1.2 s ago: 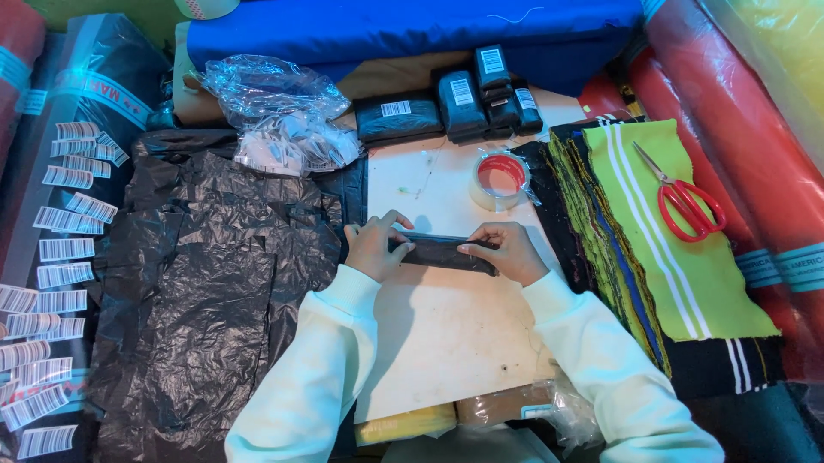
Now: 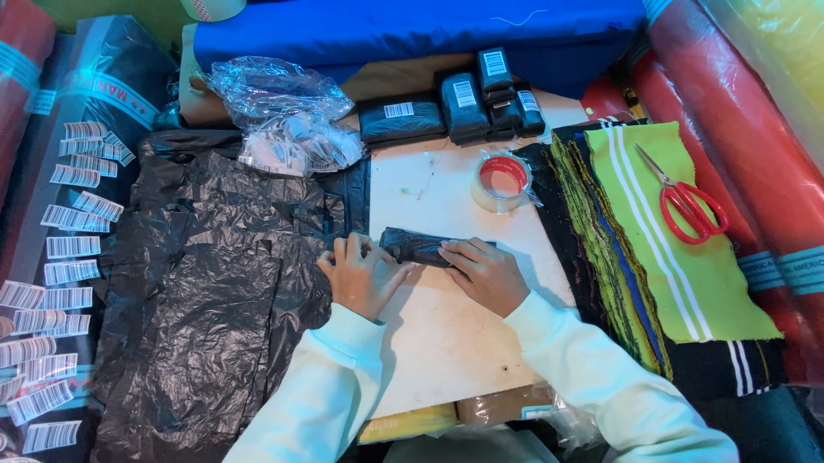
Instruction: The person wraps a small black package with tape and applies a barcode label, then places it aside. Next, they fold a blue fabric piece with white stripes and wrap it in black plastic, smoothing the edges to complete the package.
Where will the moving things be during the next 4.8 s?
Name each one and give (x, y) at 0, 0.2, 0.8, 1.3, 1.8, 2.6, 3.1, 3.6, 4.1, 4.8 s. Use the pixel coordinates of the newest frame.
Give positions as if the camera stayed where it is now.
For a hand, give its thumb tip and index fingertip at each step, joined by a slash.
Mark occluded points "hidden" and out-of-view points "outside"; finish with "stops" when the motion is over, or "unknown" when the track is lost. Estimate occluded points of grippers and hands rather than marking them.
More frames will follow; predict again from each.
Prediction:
black plastic-wrapped package: (436, 251) (437, 250) (436, 250) (427, 250) (443, 273) stops
left hand: (404, 268)/(384, 268) (397, 262)/(384, 265) (377, 240)/(375, 247) (385, 229)/(378, 224) (435, 296)/(435, 261) (441, 300)/(445, 269) (441, 299)/(447, 275) (442, 285)/(442, 267) (449, 296)/(441, 256) (443, 299)/(439, 269)
right hand: (445, 267)/(444, 256) (446, 267)/(445, 255) (445, 268)/(445, 255) (447, 264)/(445, 258) (453, 288)/(444, 274) (448, 288)/(441, 260) (447, 293)/(438, 254) (443, 305)/(448, 245) (456, 296)/(453, 262) (446, 288)/(438, 247)

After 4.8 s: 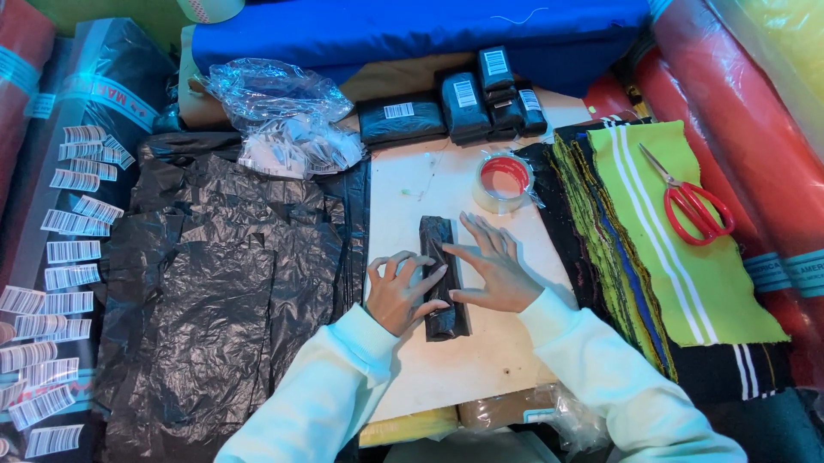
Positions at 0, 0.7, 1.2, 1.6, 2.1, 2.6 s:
left hand: (446, 302)/(442, 272) (445, 282)/(438, 269) (446, 287)/(435, 257) (444, 288)/(434, 255) (451, 297)/(438, 252) (458, 312)/(448, 257)
right hand: (449, 291)/(440, 250) (451, 301)/(439, 246) (451, 301)/(439, 245) (457, 299)/(441, 266) stops

